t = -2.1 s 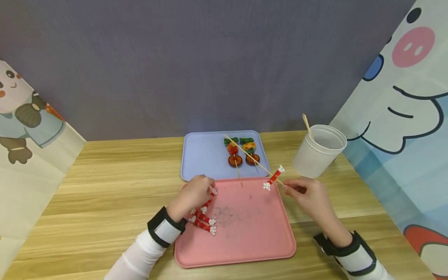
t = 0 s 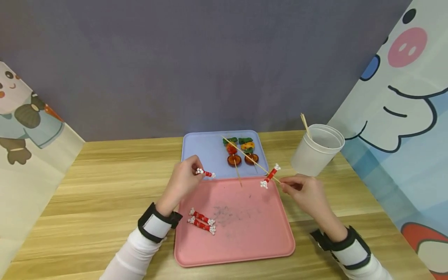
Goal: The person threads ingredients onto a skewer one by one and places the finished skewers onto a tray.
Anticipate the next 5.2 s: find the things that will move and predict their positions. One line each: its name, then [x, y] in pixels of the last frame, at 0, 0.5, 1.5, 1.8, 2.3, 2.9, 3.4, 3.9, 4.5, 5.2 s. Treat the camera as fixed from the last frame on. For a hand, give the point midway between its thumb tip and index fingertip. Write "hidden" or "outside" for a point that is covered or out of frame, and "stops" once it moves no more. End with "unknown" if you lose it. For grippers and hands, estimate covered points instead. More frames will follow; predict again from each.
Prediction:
bamboo skewer: [253, 161] [242, 159] [233, 162] stops
red wrapped candy: [270, 176] [262, 175] [259, 178] [259, 178] [259, 178] [258, 179] stops
red wrapped candy: [206, 173] [199, 155] [191, 135] [191, 135] [192, 136] [193, 138] [194, 137] [195, 137] [199, 138] [219, 150]
left hand: [203, 174] [195, 157] [187, 140] [187, 142] [188, 142] [188, 143] [190, 145] [191, 144] [197, 146] [216, 160]
right hand: [283, 185] [276, 184] [274, 186] [273, 186] [273, 187] [272, 188] [271, 190] [271, 189] [273, 189] [270, 191]

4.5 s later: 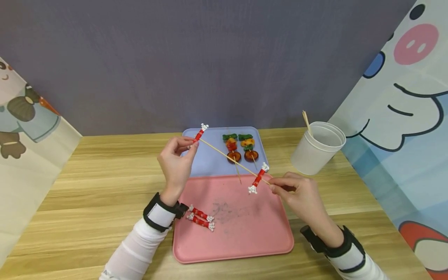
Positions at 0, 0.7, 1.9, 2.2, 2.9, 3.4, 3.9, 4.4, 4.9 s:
bamboo skewer: [234, 161] [233, 162] [233, 162] [233, 161] [239, 163] [251, 161] [257, 161] stops
red wrapped candy: [259, 178] [256, 179] [254, 181] [254, 181] [259, 180] [268, 179] [276, 177] stops
red wrapped candy: [199, 135] [219, 148] [241, 166] [241, 165] [245, 167] [256, 165] [262, 164] stops
left hand: [196, 143] [216, 158] [236, 177] [236, 178] [229, 178] [213, 192] [204, 203] [196, 209] [191, 211]
right hand: [273, 187] [270, 190] [267, 193] [267, 192] [272, 190] [282, 189] [289, 187] stops

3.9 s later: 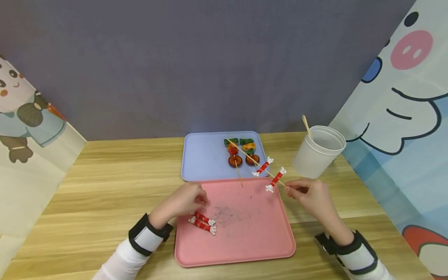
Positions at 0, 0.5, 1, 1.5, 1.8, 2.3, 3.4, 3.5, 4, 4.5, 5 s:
bamboo skewer: [258, 164] [258, 163] [259, 163] [259, 164] [259, 163] [258, 163] [249, 153] [248, 154] [243, 159] stops
red wrapped candy: [277, 180] [277, 178] [277, 179] [277, 179] [277, 179] [277, 179] [270, 170] [269, 171] [266, 176] [265, 179] [266, 180]
red wrapped candy: [263, 167] [264, 167] [264, 166] [264, 167] [264, 166] [263, 167] [256, 158] [255, 158] [250, 164] stops
red wrapped candy: [203, 218] [199, 220] [200, 220] [200, 219] [200, 217] [200, 213] [204, 170] [203, 166] [201, 147] [198, 136] [199, 134]
left hand: [206, 206] [198, 212] [193, 214] [191, 216] [192, 216] [193, 212] [197, 173] [198, 170] [196, 151] [193, 140] [195, 138]
right hand: [290, 189] [290, 188] [290, 188] [290, 188] [290, 188] [290, 188] [282, 180] [283, 180] [280, 185] [280, 188] [281, 189]

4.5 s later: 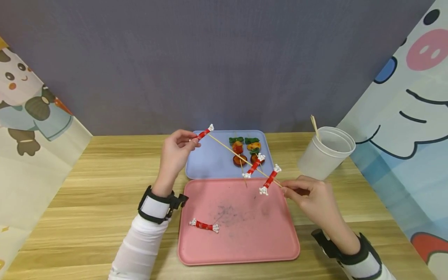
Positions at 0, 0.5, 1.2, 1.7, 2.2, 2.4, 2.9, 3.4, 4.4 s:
red wrapped candy: [203, 135] [204, 133] [206, 133] [208, 134] [209, 135] [211, 137] [211, 137] [228, 148] [235, 155]
left hand: [198, 138] [200, 136] [201, 136] [204, 138] [207, 140] [208, 141] [208, 142] [224, 153] [233, 162]
right hand: [286, 190] [286, 191] [285, 191] [285, 190] [285, 188] [284, 187] [283, 190] [275, 194] [274, 196]

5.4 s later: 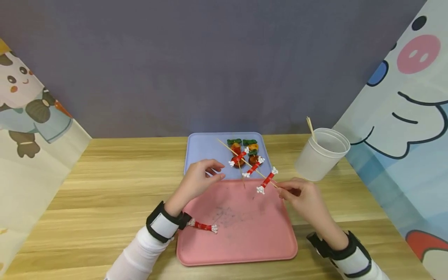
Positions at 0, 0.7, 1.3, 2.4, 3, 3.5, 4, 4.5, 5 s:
bamboo skewer: [249, 164] [260, 164] [266, 160] [265, 163] [263, 161] [257, 158] [252, 157] [248, 159] [246, 161]
red wrapped candy: [267, 180] [279, 179] [286, 177] [284, 179] [282, 176] [277, 174] [274, 173] [272, 176] [270, 179]
red wrapped candy: [253, 167] [266, 167] [273, 165] [271, 166] [268, 165] [263, 162] [259, 161] [257, 164] [254, 166]
red wrapped candy: [239, 156] [251, 157] [259, 154] [257, 157] [254, 155] [248, 152] [244, 151] [241, 153] [238, 156]
red wrapped candy: [203, 226] [203, 226] [203, 226] [206, 226] [212, 196] [212, 172] [209, 155] [208, 144] [207, 136]
left hand: [226, 173] [212, 206] [197, 231] [198, 226] [206, 200] [206, 178] [205, 161] [205, 150] [204, 141]
right hand: [280, 191] [292, 189] [298, 187] [297, 188] [295, 186] [291, 185] [288, 183] [286, 185] [284, 188]

